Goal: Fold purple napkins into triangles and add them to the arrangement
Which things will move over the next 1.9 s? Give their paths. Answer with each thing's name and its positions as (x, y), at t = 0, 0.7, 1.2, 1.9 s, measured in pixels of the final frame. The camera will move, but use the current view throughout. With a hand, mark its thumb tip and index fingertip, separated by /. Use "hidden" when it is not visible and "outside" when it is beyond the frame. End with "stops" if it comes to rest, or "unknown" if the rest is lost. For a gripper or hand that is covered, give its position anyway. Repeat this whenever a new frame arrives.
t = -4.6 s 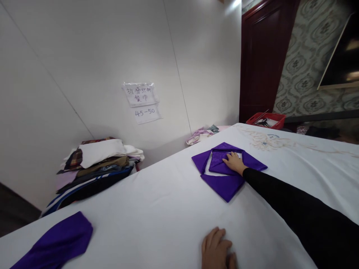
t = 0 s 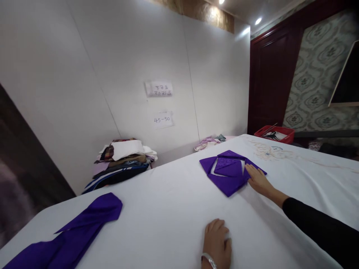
left hand: (226, 245)/(231, 234) (225, 251)/(230, 241) (194, 250)/(197, 239) outside
right hand: (250, 179)/(242, 167) (245, 187)/(239, 179) (235, 221)/(228, 205) outside

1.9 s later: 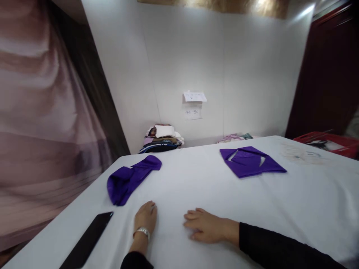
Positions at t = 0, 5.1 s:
right hand: (193, 242)/(185, 233) (233, 156)/(234, 152)

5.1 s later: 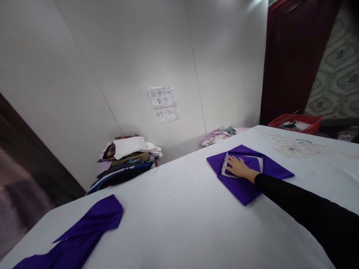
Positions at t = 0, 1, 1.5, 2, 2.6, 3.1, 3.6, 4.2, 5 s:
purple cloth napkin: (33, 263) (33, 263) (33, 263) outside outside outside outside outside outside
right hand: (227, 168)/(226, 160) (234, 171)/(234, 163) outside/(206, 266) outside outside outside outside/(210, 244) outside/(215, 252) outside/(205, 263)

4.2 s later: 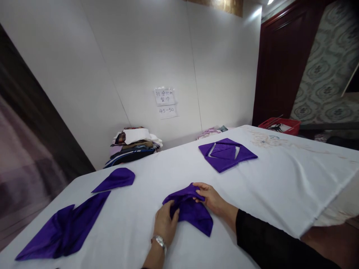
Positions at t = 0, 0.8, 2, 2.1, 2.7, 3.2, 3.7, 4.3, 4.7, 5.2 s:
purple cloth napkin: (190, 206) (172, 220) (194, 211) (189, 216) (180, 223) (180, 220) (178, 219) (180, 216) (183, 213) (172, 219)
left hand: (177, 210)/(176, 203) (159, 206)/(161, 204) (160, 210)/(162, 210) (154, 214)/(155, 211) (202, 211)/(197, 204) (192, 205)/(195, 215) (194, 208)/(193, 211) (196, 212)/(191, 215) (150, 207)/(146, 214) (110, 225)/(103, 231)
right hand: (196, 193)/(193, 185) (192, 205)/(187, 190) (212, 175)/(209, 173) (207, 182)/(207, 175) (198, 205)/(193, 196) (196, 205)/(192, 187) (193, 206)/(195, 202) (193, 207)/(197, 207) (210, 175)/(212, 179) (220, 166)/(221, 167)

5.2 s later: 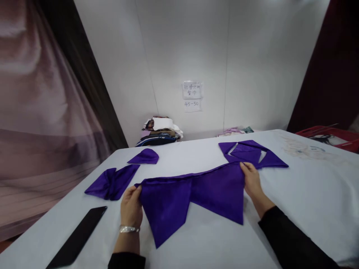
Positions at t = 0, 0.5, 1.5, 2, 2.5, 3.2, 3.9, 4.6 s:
purple cloth napkin: (192, 193) (197, 193) (200, 234) (207, 222) (201, 206) (191, 184) (194, 225) (197, 196)
left hand: (142, 186)/(137, 189) (142, 170)/(138, 171) outside (152, 220)/(145, 224) (152, 197)/(153, 197) (152, 169)/(151, 170) (111, 254)/(103, 262) (150, 183)/(147, 186)
right hand: (240, 164)/(241, 165) (232, 154)/(233, 153) unknown

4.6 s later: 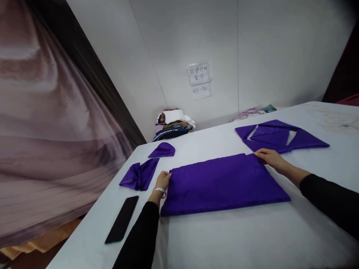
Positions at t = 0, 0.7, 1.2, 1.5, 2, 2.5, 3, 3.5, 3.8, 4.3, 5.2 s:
purple cloth napkin: (219, 184) (220, 181) (219, 183) (218, 183) (213, 182) (210, 183) stops
left hand: (171, 174)/(168, 176) (172, 171)/(171, 171) (183, 208)/(181, 199) (179, 211)/(185, 198) (175, 211)/(181, 196) (202, 208)/(205, 197) (190, 214)/(186, 198) (208, 189)/(201, 179) (181, 188)/(173, 180) (204, 179)/(196, 171) (179, 170)/(172, 167)
right hand: (254, 154)/(255, 157) (245, 154)/(247, 154) (268, 209)/(258, 195) (266, 190)/(250, 185) (269, 178)/(251, 170) (219, 234)/(208, 204) (269, 198)/(261, 180) (207, 196)/(205, 180) (238, 175)/(237, 164) (234, 175)/(233, 166) (229, 160)/(230, 153)

